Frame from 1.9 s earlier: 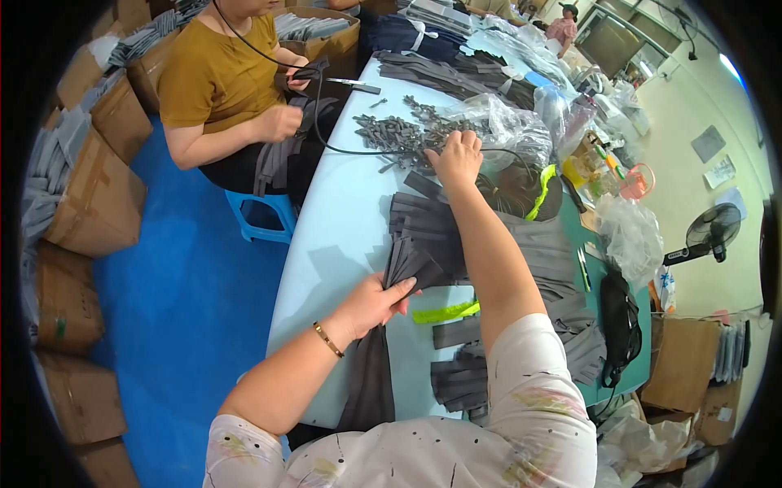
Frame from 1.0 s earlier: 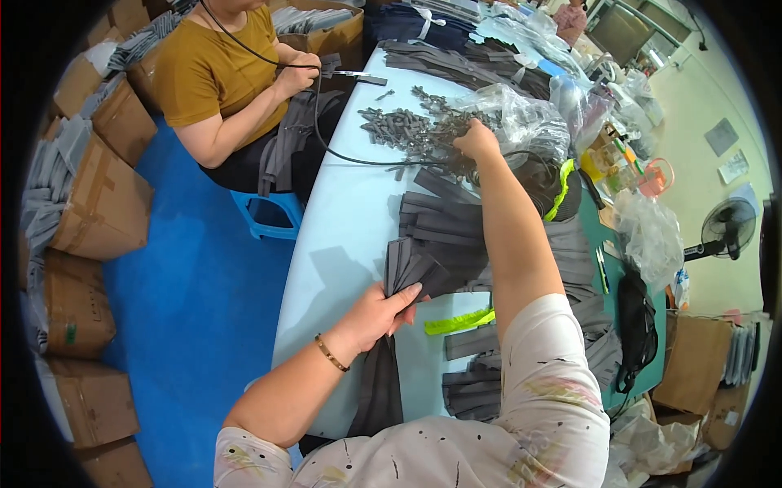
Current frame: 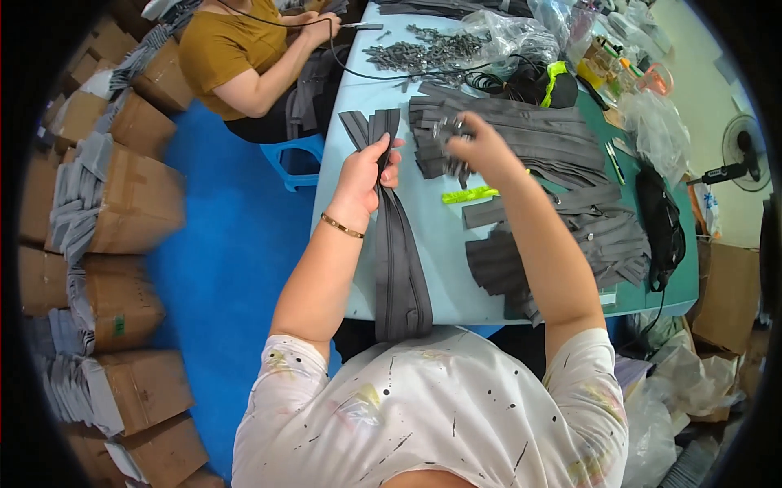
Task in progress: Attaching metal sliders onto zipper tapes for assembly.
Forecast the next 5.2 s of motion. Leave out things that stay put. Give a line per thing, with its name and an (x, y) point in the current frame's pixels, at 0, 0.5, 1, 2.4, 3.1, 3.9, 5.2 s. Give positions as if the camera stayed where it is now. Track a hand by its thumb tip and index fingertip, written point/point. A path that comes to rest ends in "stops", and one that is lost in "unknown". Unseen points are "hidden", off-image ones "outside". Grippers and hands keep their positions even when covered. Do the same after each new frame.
bundle of gray zipper tapes: (391, 220) (397, 265) (412, 272) (391, 283) (402, 274) (406, 284) (387, 287)
handful of metal sliders: (452, 138) (436, 217) stops
gray zipper tape: hidden hidden (429, 274) (413, 300) (431, 301) (428, 311) (429, 297)
small metal slider: hidden hidden hidden (458, 235) (444, 253) (443, 262) (417, 242)
left hand: (385, 136)/(400, 145) (416, 237)/(426, 235) (427, 249)/(434, 249) (415, 256)/(416, 259) (434, 258)/(436, 255) (440, 275)/(431, 265) (407, 248)/(413, 235)
right hand: (448, 142)/(447, 123) (440, 226)/(438, 187) (457, 233)/(457, 224) (459, 244)/(460, 229) (455, 254)/(449, 242) (453, 265)/(454, 265) (429, 254)/(429, 251)

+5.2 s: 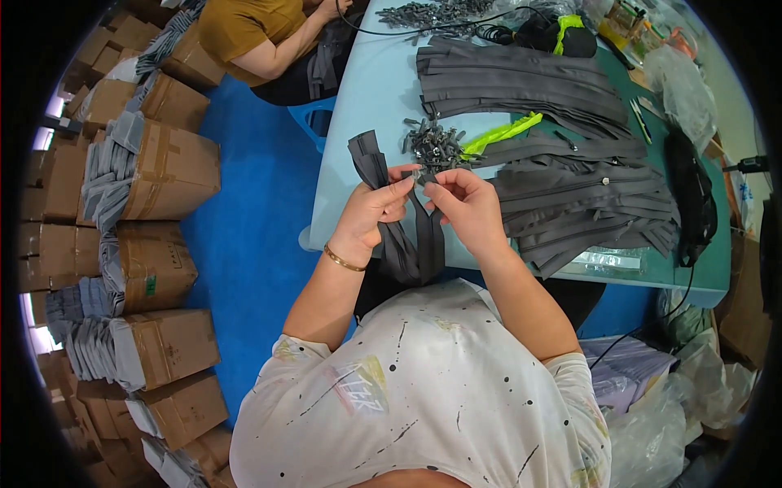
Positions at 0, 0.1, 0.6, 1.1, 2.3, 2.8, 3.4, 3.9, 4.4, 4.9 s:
bundle of gray zipper tapes: (387, 220) (387, 220) (386, 217) (388, 218) (403, 226) (407, 237) (411, 240) (416, 239) (445, 225) (441, 221)
gray zipper tape: (430, 232) (430, 232) (426, 238) (428, 237) (430, 238) (426, 246) (428, 245) (437, 241) (550, 179) (567, 181)
small metal slider: (418, 176) (418, 176) (421, 185) (425, 188) (438, 187) (442, 200) (442, 207) (446, 207) hidden hidden
left hand: (407, 180)/(416, 171) (408, 181)/(417, 171) (414, 190)/(416, 182) (418, 197)/(413, 194) (434, 206)/(431, 209) (438, 214)/(440, 210) (438, 219)/(439, 217) (444, 222)/(438, 205) (512, 200)/(506, 191) (489, 212)/(488, 204)
right hand: (429, 186)/(430, 184) (429, 187)/(430, 186) (428, 196)/(430, 194) (433, 202)/(428, 179) (445, 199)/(440, 182) (446, 206)/(445, 196) (446, 215)/(447, 205) (452, 212)/(450, 207) (656, 148)/(653, 144) (512, 184)/(515, 171)

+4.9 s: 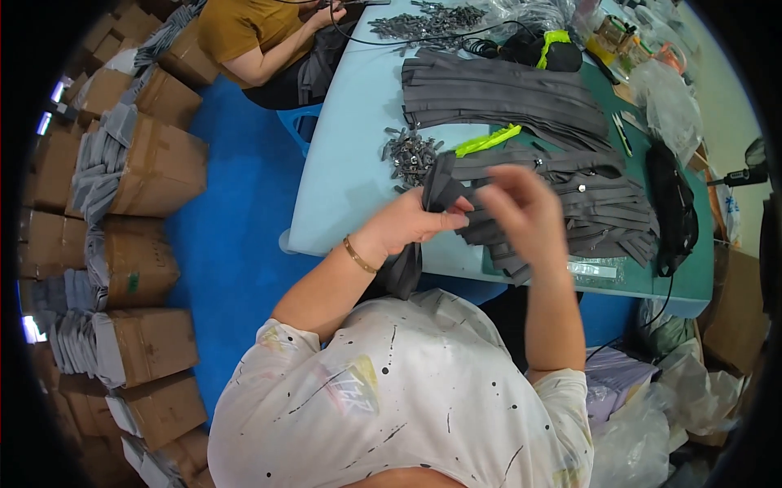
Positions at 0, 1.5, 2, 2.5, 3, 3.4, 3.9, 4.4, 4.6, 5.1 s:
bundle of gray zipper tapes: (418, 226) (372, 224) stops
small metal slider: hidden (443, 179) (416, 187) (422, 176) (415, 188) (415, 188) (415, 194) (421, 192) (416, 194) (412, 193)
left hand: (464, 219)/(465, 211) (398, 200)/(404, 193) (404, 194)/(406, 189) (408, 202)/(409, 197) (408, 201)/(406, 195) (411, 205)/(410, 200) (410, 206)/(410, 202) (412, 202)/(408, 202) (411, 204)/(407, 203) (402, 194)/(400, 190)
right hand: (489, 192)/(492, 180) (447, 188)/(446, 179) (425, 188)/(430, 174) (429, 180)/(431, 173) (418, 184)/(427, 190) (421, 181)/(428, 189) (420, 187)/(428, 193) (426, 187)/(418, 185) (425, 190)/(418, 184) (419, 195)/(419, 175)

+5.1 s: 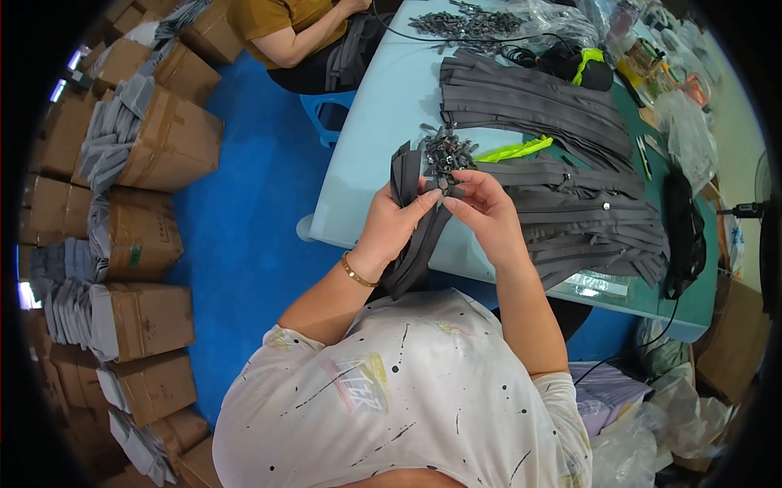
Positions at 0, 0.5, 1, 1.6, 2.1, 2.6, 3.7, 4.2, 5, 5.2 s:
bundle of gray zipper tapes: (400, 220) (393, 217) (392, 225) (392, 227) (395, 225) (399, 232) (417, 227) (455, 235) (435, 238) (392, 248)
gray zipper tape: (424, 244) (416, 248) (417, 253) (417, 250) (419, 248) (417, 251) (432, 248) (561, 211) (563, 199) (563, 199)
gray zipper tape: hidden hidden hidden hidden hidden hidden hidden hidden (460, 231) (429, 251)
small metal slider: (444, 193) (432, 193) (432, 207) (436, 200) (441, 197) (442, 201) (455, 214) hidden hidden hidden
left hand: (434, 193)/(431, 189) (423, 193)/(433, 183) (426, 209)/(433, 200) (428, 206)/(421, 203) (430, 207)/(428, 205) (437, 215)/(437, 214) (454, 231)/(456, 203) (521, 234)/(521, 215) (472, 232)/(482, 241) (393, 212)/(409, 214)
right hand: (452, 195)/(452, 176) (440, 199)/(444, 199) (436, 216)/(443, 214) (439, 212)/(438, 193) (443, 208)/(441, 191) (446, 207)/(444, 194) (460, 220)/(460, 211) (670, 194)/(668, 188) (493, 218)/(495, 211) (469, 242)/(470, 236)

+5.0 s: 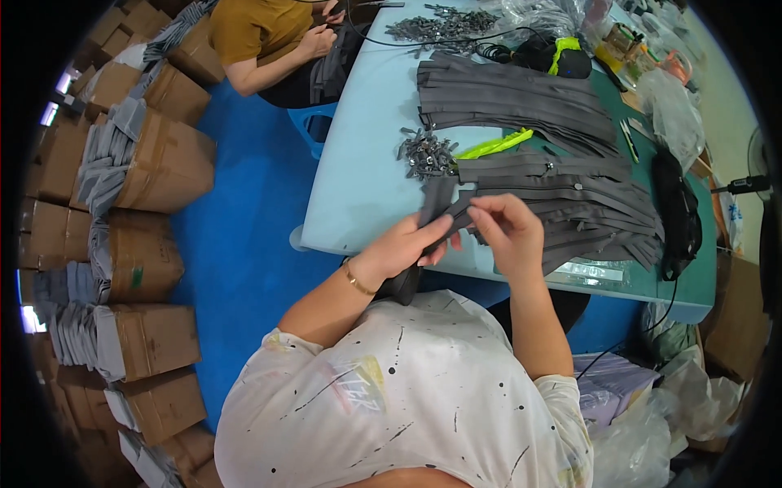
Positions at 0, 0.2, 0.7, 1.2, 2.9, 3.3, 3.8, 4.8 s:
bundle of gray zipper tapes: (418, 238) (377, 252) (401, 287) (393, 230) (398, 223) (399, 221) (387, 218) (387, 220)
gray zipper tape: (442, 229) (414, 252) (419, 259) (406, 255) (406, 250) (408, 248) (414, 247) (410, 253)
small metal slider: hidden hidden hidden (451, 192) (439, 202) (437, 205) (421, 185) (426, 196)
left hand: (453, 229)/(466, 237) (375, 216)/(392, 217) (405, 265)/(412, 259) (416, 203)/(422, 201) (429, 216)/(432, 209) (429, 214)/(431, 206) (414, 194)/(413, 182) (419, 209)/(424, 192)
right hand: (473, 213)/(475, 206) (453, 239)/(454, 234) (430, 234)/(423, 237) (459, 200)/(461, 192) (454, 209)/(448, 196) (448, 211)/(438, 197) (442, 195)/(445, 183) (429, 213)/(433, 199)

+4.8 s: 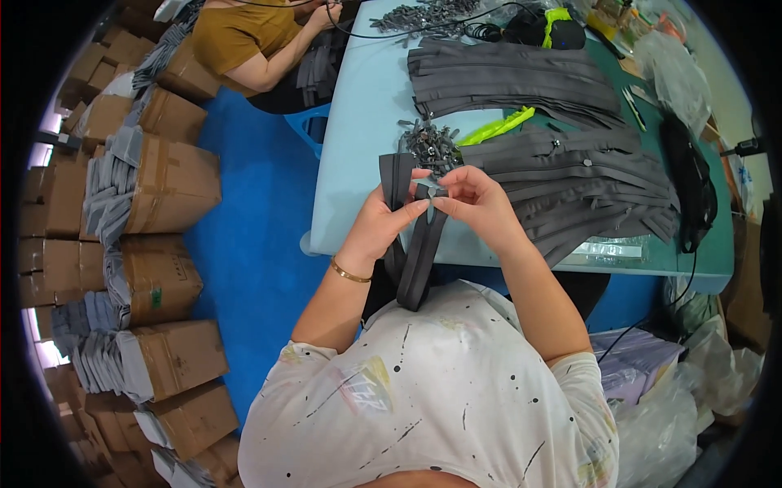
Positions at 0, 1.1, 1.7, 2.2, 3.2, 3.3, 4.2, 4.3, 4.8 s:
bundle of gray zipper tapes: (395, 217) (407, 223) (411, 233) (407, 229) (411, 217) (414, 216) (400, 223) stops
small metal slider: (431, 188) (443, 190) (445, 199) (440, 196) (450, 197) (451, 195) (433, 188) stops
left hand: (426, 202)/(429, 183) (439, 207)/(441, 202) (440, 213)/(443, 210) (438, 211)/(442, 205) (445, 209)/(445, 197) (446, 205)/(446, 193) (429, 208)/(429, 194) (428, 208)/(428, 196) (424, 204)/(424, 196)
right hand: (437, 205)/(439, 190) (449, 202)/(444, 184) (451, 206)/(447, 194) (446, 203)/(447, 196) (456, 206)/(457, 196) (458, 205)/(458, 194) (437, 196)/(442, 189) (435, 197)/(441, 193) (434, 193)/(436, 188)

